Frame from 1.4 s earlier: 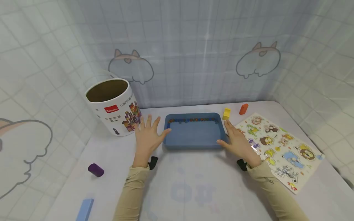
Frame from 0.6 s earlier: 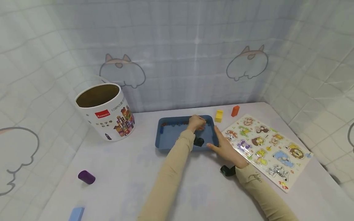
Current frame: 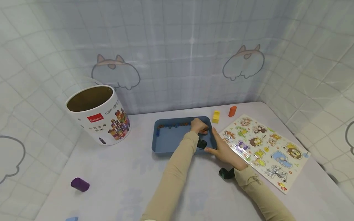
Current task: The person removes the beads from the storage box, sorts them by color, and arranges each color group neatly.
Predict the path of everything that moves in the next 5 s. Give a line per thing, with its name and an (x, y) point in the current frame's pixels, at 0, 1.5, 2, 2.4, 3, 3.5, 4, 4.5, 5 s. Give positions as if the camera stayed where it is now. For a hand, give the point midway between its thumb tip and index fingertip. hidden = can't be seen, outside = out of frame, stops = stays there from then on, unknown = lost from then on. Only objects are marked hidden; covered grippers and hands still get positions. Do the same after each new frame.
brown bead: (204, 129) (205, 162) (208, 168) stops
blue bead: hidden hidden hidden hidden hidden (206, 129) (205, 127) (209, 172) (214, 183)
left hand: (204, 128) (202, 162) (206, 167) (206, 160) (200, 124) (203, 127) (201, 126) (206, 174) (211, 187)

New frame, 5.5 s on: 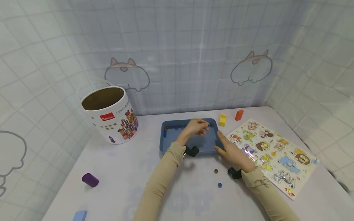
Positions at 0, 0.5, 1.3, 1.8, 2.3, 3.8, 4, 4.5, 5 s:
brown bead: hidden (209, 129) (209, 125) (212, 150) (210, 172) stops
blue bead: hidden hidden hidden (213, 130) (213, 130) (214, 134) (214, 132) (209, 143) (212, 183)
left hand: (205, 126) (205, 127) (205, 124) (209, 152) (208, 174) (213, 135) (211, 132) (207, 145) (209, 183)

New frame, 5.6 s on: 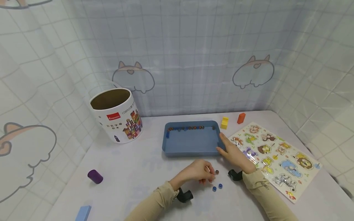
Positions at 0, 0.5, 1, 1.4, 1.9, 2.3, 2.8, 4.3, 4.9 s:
brown bead: hidden hidden hidden (214, 131) (214, 125) (211, 151) (204, 170) stops
left hand: (211, 178) (204, 127) (205, 126) (212, 130) (210, 125) (207, 152) (202, 172) (205, 131) (211, 130)

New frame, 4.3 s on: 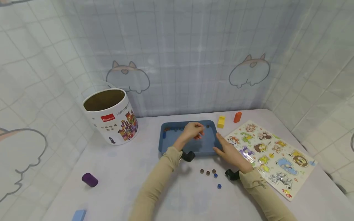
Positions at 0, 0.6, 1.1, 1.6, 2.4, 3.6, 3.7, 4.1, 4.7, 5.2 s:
blue bead: (215, 176) (215, 176) (215, 176) (215, 176) (215, 176) (212, 187) stops
brown bead: hidden (211, 130) (209, 128) (198, 162) hidden (197, 171) stops
left hand: (201, 131) (208, 130) (205, 129) (195, 163) (211, 175) (210, 189) unknown

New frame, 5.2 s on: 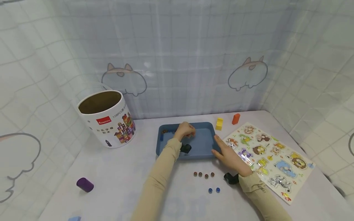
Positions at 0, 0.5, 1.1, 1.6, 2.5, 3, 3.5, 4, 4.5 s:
brown bead: (194, 131) (192, 149) (191, 173) stops
blue bead: hidden (195, 130) (195, 130) (195, 130) (195, 130) (195, 130) (207, 131) (210, 134) (205, 149)
left hand: (190, 133) (188, 150) (188, 176) (190, 137) (187, 129) (191, 130) (203, 131) (207, 132) (202, 151)

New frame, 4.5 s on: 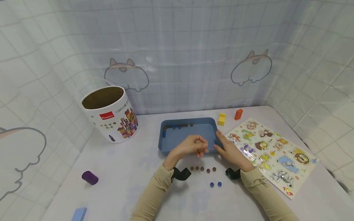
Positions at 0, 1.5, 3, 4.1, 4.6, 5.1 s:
blue bead: (206, 145) (206, 188) stops
reddish-brown bead: (191, 125) (191, 125) (192, 130) (188, 171) stops
left hand: (203, 146) (186, 120) (188, 132) (184, 172) (178, 129) (176, 127)

